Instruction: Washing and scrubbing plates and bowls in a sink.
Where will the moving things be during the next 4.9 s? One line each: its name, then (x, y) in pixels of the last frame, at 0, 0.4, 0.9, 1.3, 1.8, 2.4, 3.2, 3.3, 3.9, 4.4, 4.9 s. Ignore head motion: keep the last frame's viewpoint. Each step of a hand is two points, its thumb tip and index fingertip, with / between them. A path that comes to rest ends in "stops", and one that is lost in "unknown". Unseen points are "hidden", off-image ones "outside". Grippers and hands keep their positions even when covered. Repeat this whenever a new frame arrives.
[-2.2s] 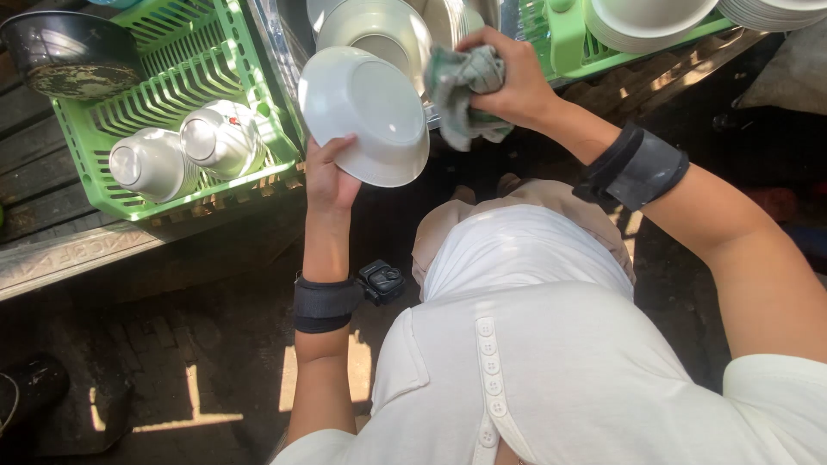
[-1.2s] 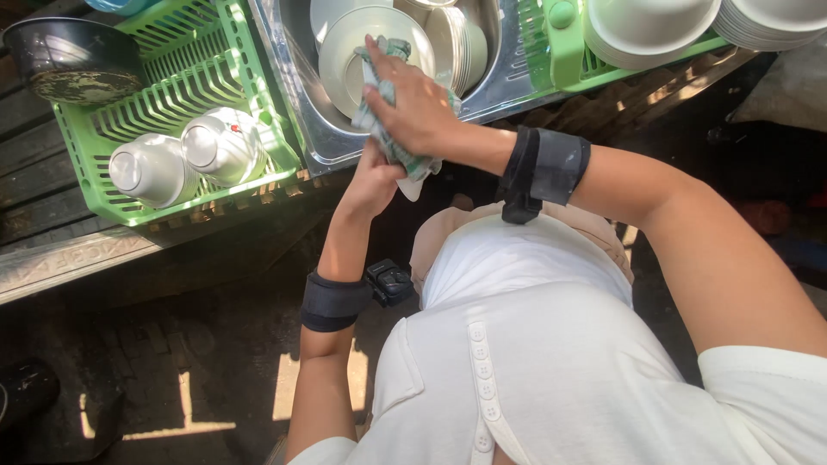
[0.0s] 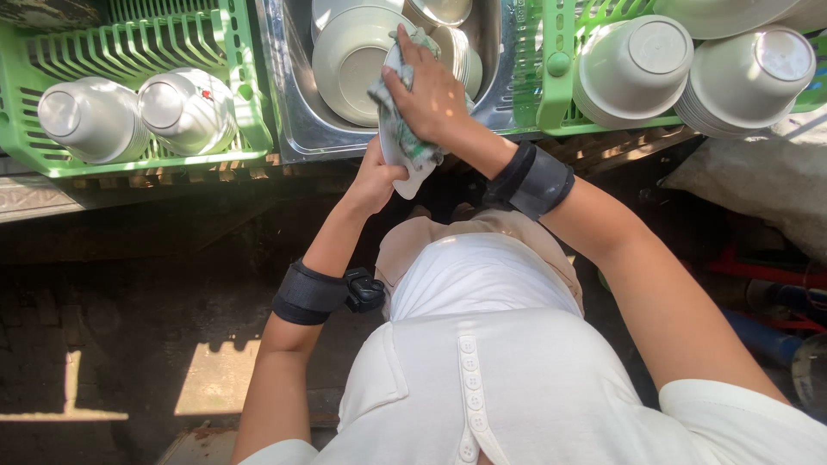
green checked dish cloth: (406, 110) (401, 122) (409, 115) (428, 141) (469, 103) (469, 103) (469, 103) (469, 103) (469, 103) (471, 98) (480, 95)
white deep plate: (406, 129) (414, 147) (395, 126) (381, 89) (403, 95) (565, 63) outside stops
white deep plate: (359, 65) (359, 65) (359, 65) (359, 65) (359, 65) (359, 65) (359, 65) (359, 65) (359, 65) (359, 65) (390, 54)
left hand: (408, 178)/(413, 132) (402, 183)/(405, 134) (393, 176)/(395, 126) (390, 157)/(383, 107) (400, 172)/(402, 131) (530, 72)/(577, 25) outside outside (658, 20)/outside (380, 67)/(367, 38) (369, 56)/(343, 24)
right hand: (384, 76)/(401, 22) (375, 78)/(401, 15) (411, 69)/(414, 28) (415, 124)/(448, 66) (513, 53)/(538, 26) (625, 103)/(707, 25) outside outside (780, 8)/outside (470, 107)/(477, 67) (455, 106)/(464, 69)

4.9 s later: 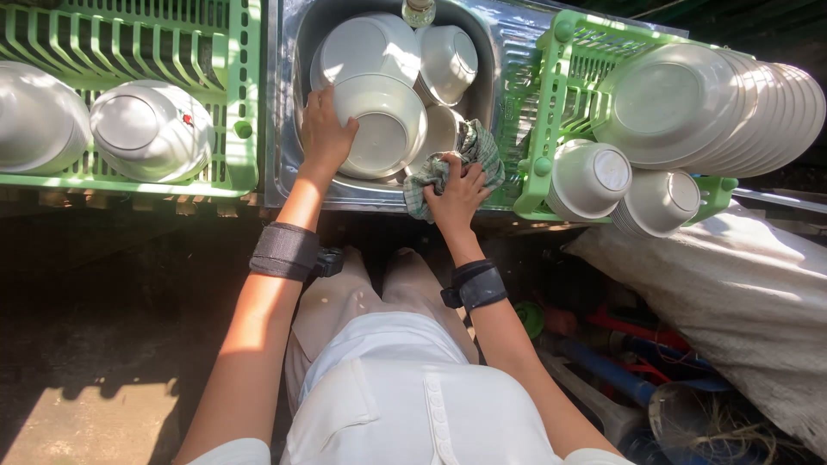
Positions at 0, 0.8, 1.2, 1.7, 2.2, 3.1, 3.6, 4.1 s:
green checked dish cloth: (450, 173) (458, 162) (451, 159) (437, 150) (327, 85) (324, 89) (307, 109) (292, 98)
white deep plate: (375, 125) (381, 124) (379, 134) (318, 125) (285, 140) (286, 160) (281, 165) (262, 131)
left hand: (353, 122)/(331, 87) (347, 121)/(339, 93) (363, 122)/(337, 100) (286, 100)/(293, 89) (262, 130)/(281, 116) (259, 138)/(283, 140) (243, 125)/(266, 140) (212, 83)/(243, 79)
right hand: (430, 186)/(445, 157) (436, 181)/(447, 159) (426, 176)/(443, 152) (433, 157)/(455, 136) (317, 81)/(315, 73) (296, 82)/(294, 74) (278, 121)/(300, 74) (280, 184)/(274, 131)

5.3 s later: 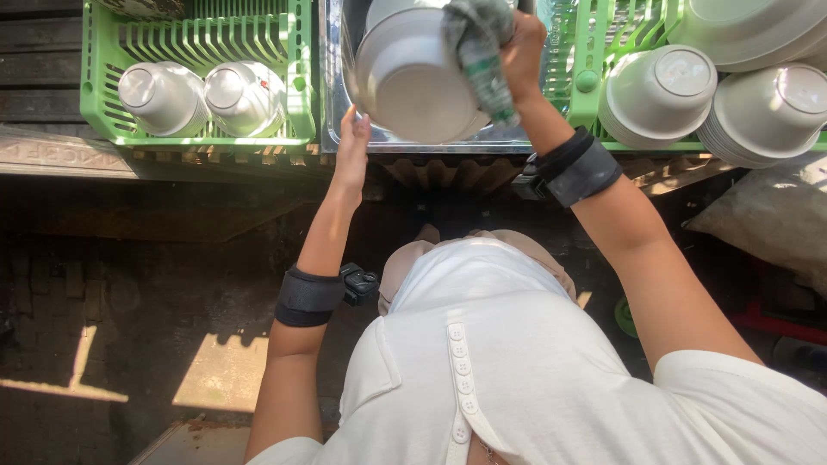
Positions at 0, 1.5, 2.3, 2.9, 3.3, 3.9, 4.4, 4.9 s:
green checked dish cloth: (481, 54) (418, 146) (371, 116) (390, 114) (403, 114) stops
white deep plate: (420, 80) (395, 170) (311, 198) (404, 128) (650, 43) outside outside outside
left hand: (362, 115)/(349, 102) (336, 176)/(355, 165) (241, 233)/(271, 204) (323, 121)/(358, 106) (664, 43)/outside outside outside (794, 13)/outside
right hand: (471, 23)/(468, 20) (409, 171)/(402, 142) (367, 128)/(371, 101) (460, 186)/(480, 108) (659, 142)/(659, 115) outside outside outside

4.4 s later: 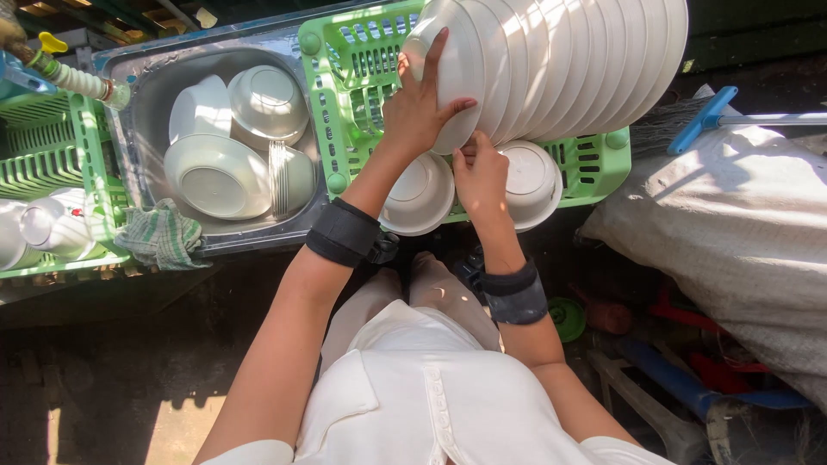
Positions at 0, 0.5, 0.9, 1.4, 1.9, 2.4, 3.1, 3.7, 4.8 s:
green checked dish cloth: (160, 236) (160, 236) (160, 236) (160, 236) (160, 236) (160, 236) (177, 251) (227, 220) (268, 221)
white deep plate: (445, 75) (278, 226) stops
white deep plate with rooster print: (217, 177) (217, 177) (217, 177) (234, 173) (225, 174) (224, 187) (258, 221) (298, 240) (288, 231)
left hand: (477, 100)/(441, 28) (415, 135)/(363, 74) (244, 195)/(221, 170) (208, 186)/(183, 161) (186, 193)/(175, 172) (186, 195)/(178, 194) (209, 265)/(173, 241) (250, 244)/(213, 221) (299, 245)/(277, 213)
right hand: (461, 150)/(466, 140) (418, 181)/(419, 155) (265, 230)/(260, 211) (263, 188)/(275, 148) (257, 181)/(271, 144) (253, 193)/(260, 145) (288, 222)/(277, 174) (319, 224)/(323, 207) (311, 202)/(312, 203)

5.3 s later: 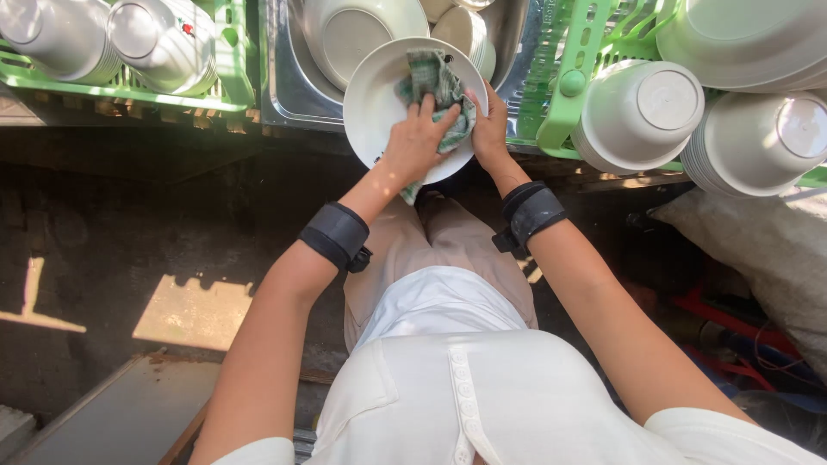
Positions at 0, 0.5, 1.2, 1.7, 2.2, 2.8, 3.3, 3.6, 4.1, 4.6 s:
green checked dish cloth: (437, 101) (430, 110) (418, 114) (415, 77) (400, 104) (391, 58) (444, 86) (415, 63) (439, 146) (385, 88)
white deep plate with rooster print: (415, 111) (410, 112) (414, 106) (413, 90) (417, 100) (435, 91) (424, 94) (431, 93) (415, 105) (402, 97)
left hand: (448, 152)/(454, 104) (449, 158)/(452, 113) (442, 160)/(442, 117) (450, 116)/(437, 70) (404, 162)/(416, 116) (403, 92)/(405, 62) (455, 114)/(464, 84) (439, 92)/(435, 48) (455, 171)/(448, 125) (412, 122)/(383, 70)
right hand: (468, 90)/(463, 83) (462, 97)/(462, 77) (463, 90)/(468, 76) (467, 81)/(475, 68) (466, 83)/(466, 72) (490, 86)/(485, 80) (487, 83)/(477, 91) (490, 88)/(486, 88) (473, 89)/(469, 99) (461, 83)/(455, 95)

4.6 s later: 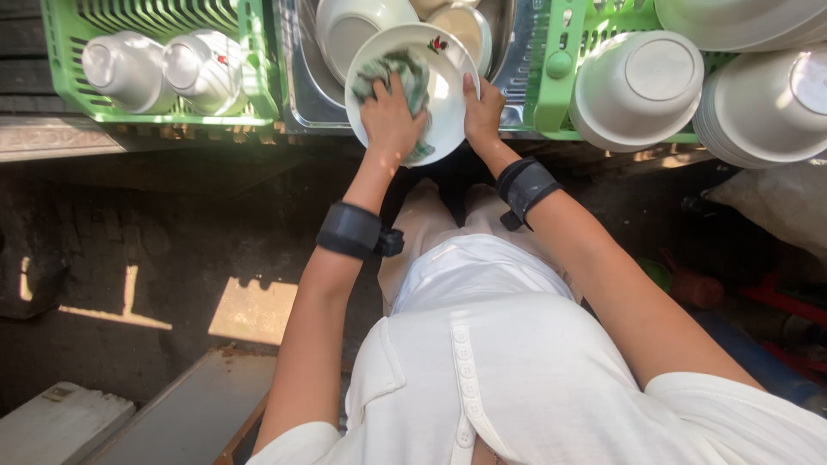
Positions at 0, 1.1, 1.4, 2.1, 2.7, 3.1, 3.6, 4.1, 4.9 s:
green checked dish cloth: (393, 88) (422, 92) (417, 138) (419, 129) (410, 92) (504, 38) (474, 96) (444, 97) (516, 42)
white deep plate with rooster print: (412, 94) (437, 106) (441, 99) (444, 91) (445, 72) (445, 69) (468, 75) (463, 65) (431, 52)
left hand: (424, 117)/(391, 71) (390, 103)/(376, 81) (388, 101)/(373, 78) (388, 100)/(375, 78) (395, 99)/(377, 83) (404, 93)/(388, 85) (419, 93)/(402, 86) (417, 88)/(398, 79) (381, 80)/(374, 70)
right hand: (466, 72)/(464, 85) (410, 106)/(429, 67) (413, 155)/(421, 126) (414, 148)/(419, 124) (403, 113)/(414, 100) (480, 74)/(498, 30) (463, 133)/(465, 107) (437, 117)/(438, 96) (504, 36)/(504, 13)

